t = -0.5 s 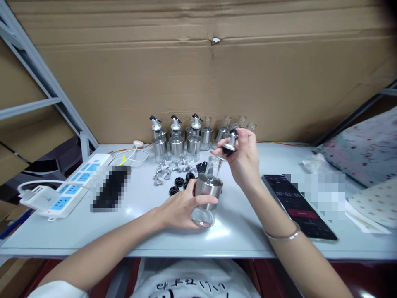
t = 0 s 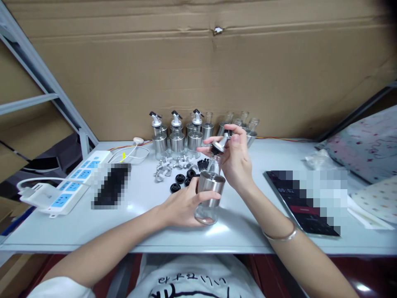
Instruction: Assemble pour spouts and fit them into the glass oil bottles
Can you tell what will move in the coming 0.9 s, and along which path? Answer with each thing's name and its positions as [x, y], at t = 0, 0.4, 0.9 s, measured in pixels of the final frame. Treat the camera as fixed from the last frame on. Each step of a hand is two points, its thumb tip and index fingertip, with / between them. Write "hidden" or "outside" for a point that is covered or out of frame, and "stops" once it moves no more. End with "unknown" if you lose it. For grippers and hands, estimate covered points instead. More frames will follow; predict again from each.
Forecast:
assembled silver and black pour spout: [221, 144] [219, 147] [212, 148]
right hand: [237, 133]/[226, 130] [223, 138]/[220, 133] [212, 145]/[208, 135]

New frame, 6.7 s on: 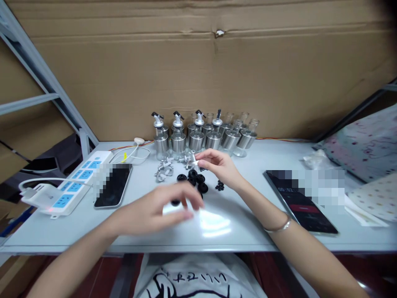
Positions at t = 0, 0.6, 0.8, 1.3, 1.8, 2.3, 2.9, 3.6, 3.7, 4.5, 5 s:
silver spout body: [194, 162] [189, 171] [186, 174] [190, 175] [193, 179] [193, 182] [193, 182] [194, 182] [194, 182] [194, 181] [195, 178]
small black spout plug: hidden hidden hidden hidden hidden hidden [218, 179] [206, 163] [207, 163] [199, 169] [201, 169]
left hand: [189, 195]/[192, 187] [192, 180]/[186, 169] [189, 179]/[185, 171] [192, 186]/[196, 170] [193, 190]/[196, 176] [194, 191]/[196, 181] [193, 190]/[197, 181] [193, 190]/[198, 181] [193, 190]/[197, 181] [193, 190]/[196, 178] [193, 189]/[197, 177]
right hand: [197, 163]/[197, 160] [195, 171]/[196, 171] [190, 176]/[195, 175] [193, 171]/[193, 164] [203, 176]/[202, 172] [216, 186]/[213, 186] [215, 185]/[216, 182] [205, 167]/[209, 163] [206, 165]/[211, 161] [199, 172]/[205, 171] [201, 167]/[191, 169]

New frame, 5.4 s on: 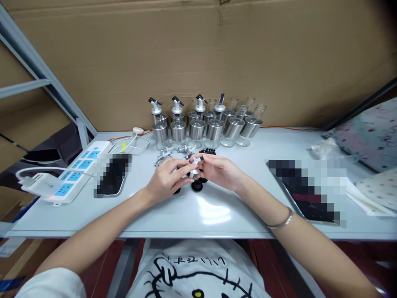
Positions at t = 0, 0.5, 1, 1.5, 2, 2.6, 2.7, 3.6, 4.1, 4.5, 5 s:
silver spout body: [195, 169] [193, 168] [194, 167] [204, 154] [200, 158] [197, 165] [197, 167] [203, 168] [207, 164] [208, 160] [208, 161]
black ribbed stopper with tube: hidden hidden hidden [183, 170] [185, 171] [184, 166] [184, 166] [188, 164] [192, 166] [196, 164] [198, 166]
silver spout body: hidden hidden hidden hidden hidden [158, 165] [158, 165] [158, 165] [158, 165] [153, 162] [147, 159]
left hand: [193, 180]/[198, 166] [192, 179]/[197, 165] [192, 179]/[196, 165] [188, 176]/[192, 165] [189, 175]/[193, 167] [186, 168]/[189, 165] [185, 167]/[189, 165] [184, 168]/[188, 170] [187, 171]/[191, 170] [170, 162]/[168, 158] [153, 169]/[148, 168]
right hand: [201, 157]/[192, 160] [199, 155]/[192, 157] [197, 162]/[198, 159] [204, 145]/[209, 153] [200, 150]/[207, 156] [196, 156]/[203, 159] [195, 158]/[201, 161] [197, 168]/[200, 169] [199, 162]/[195, 161] [201, 158]/[201, 158] [201, 158]/[200, 158]

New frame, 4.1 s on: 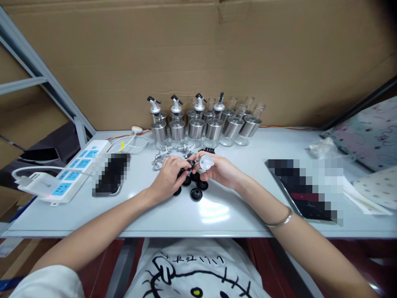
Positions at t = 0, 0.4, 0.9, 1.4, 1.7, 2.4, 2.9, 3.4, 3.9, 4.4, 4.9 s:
silver spout body: [206, 163] [207, 159] [207, 160] [207, 158] [208, 158] [207, 160] [211, 160] [214, 157] [212, 159] [206, 150] [196, 153]
black ribbed stopper with tube: [191, 165] [195, 163] [197, 165] [198, 164] [199, 164] [198, 165] [197, 163] [195, 159] [191, 160] [191, 159] [188, 157]
silver spout body: [157, 163] [152, 160] [146, 158] [149, 157] [154, 160] [165, 158] hidden hidden hidden hidden hidden
left hand: [186, 170]/[190, 169] [169, 161]/[167, 157] [152, 168]/[147, 167] [150, 162]/[143, 157] [161, 165]/[152, 159] [171, 159]/[166, 148] [189, 167]/[194, 158] [190, 162]/[189, 162] [186, 163]/[183, 171] [182, 163]/[182, 171] [180, 161]/[180, 167]
right hand: [199, 161]/[194, 160] [200, 157]/[200, 157] [200, 157]/[199, 157] [201, 155]/[202, 156] [201, 155]/[202, 156] [200, 155]/[201, 156] [203, 148]/[205, 154] [207, 144]/[209, 151] [210, 142]/[207, 150] [212, 144]/[213, 148] [204, 149]/[207, 151]

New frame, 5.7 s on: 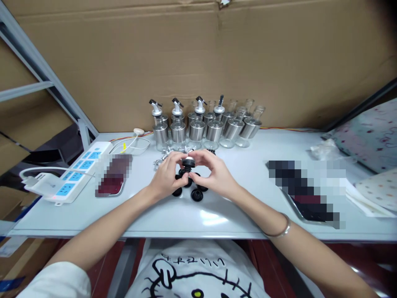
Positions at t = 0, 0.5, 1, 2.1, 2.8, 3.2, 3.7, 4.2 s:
silver spout body: [189, 159] [189, 159] [191, 160] [200, 149] [198, 155] [197, 156] [194, 163] [194, 165]
black ribbed stopper with tube: [188, 165] [189, 166] [190, 166] [201, 155] [199, 161] [197, 161] [195, 169] [195, 170]
left hand: [185, 172]/[188, 157] [187, 172]/[187, 159] [188, 172]/[191, 158] [197, 160]/[202, 146] [195, 165]/[199, 154] [195, 166]/[198, 152] [191, 172]/[185, 174] [191, 174]/[182, 176]
right hand: [191, 174]/[187, 157] [193, 173]/[188, 160] [195, 172]/[192, 163] [205, 160]/[202, 150] [203, 166]/[202, 157] [200, 168]/[201, 157] [202, 173]/[197, 163] [201, 174]/[196, 168]

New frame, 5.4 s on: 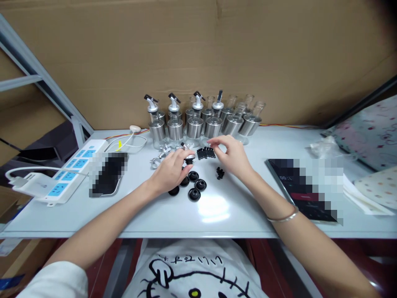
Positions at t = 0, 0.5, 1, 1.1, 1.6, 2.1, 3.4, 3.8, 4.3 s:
silver spout body: [189, 157] [184, 165] [187, 166] [188, 166] [191, 167] [191, 166] [190, 164] [190, 165] [188, 162]
black ribbed stopper with tube: [188, 162] [182, 171] [185, 174] [185, 174] [188, 173] [187, 173] [187, 171] [186, 172] [184, 169]
black flip lever cap: [213, 152] [215, 152] [215, 151] [215, 151] [219, 154] [214, 148] [197, 153] [197, 154] [193, 155]
left hand: [190, 165]/[195, 155] [183, 168]/[187, 164] [186, 174]/[193, 151] [186, 174]/[194, 153] [187, 172]/[198, 155] [187, 173]/[195, 153] [189, 172]/[194, 148] [189, 173]/[195, 150] [187, 171]/[190, 148]
right hand: [214, 146]/[205, 146] [220, 154]/[220, 159] [219, 157]/[218, 159] [218, 155]/[218, 157] [226, 155]/[220, 154] [216, 150]/[218, 154] [206, 159]/[205, 166] [203, 161]/[202, 168] [199, 166]/[199, 172]

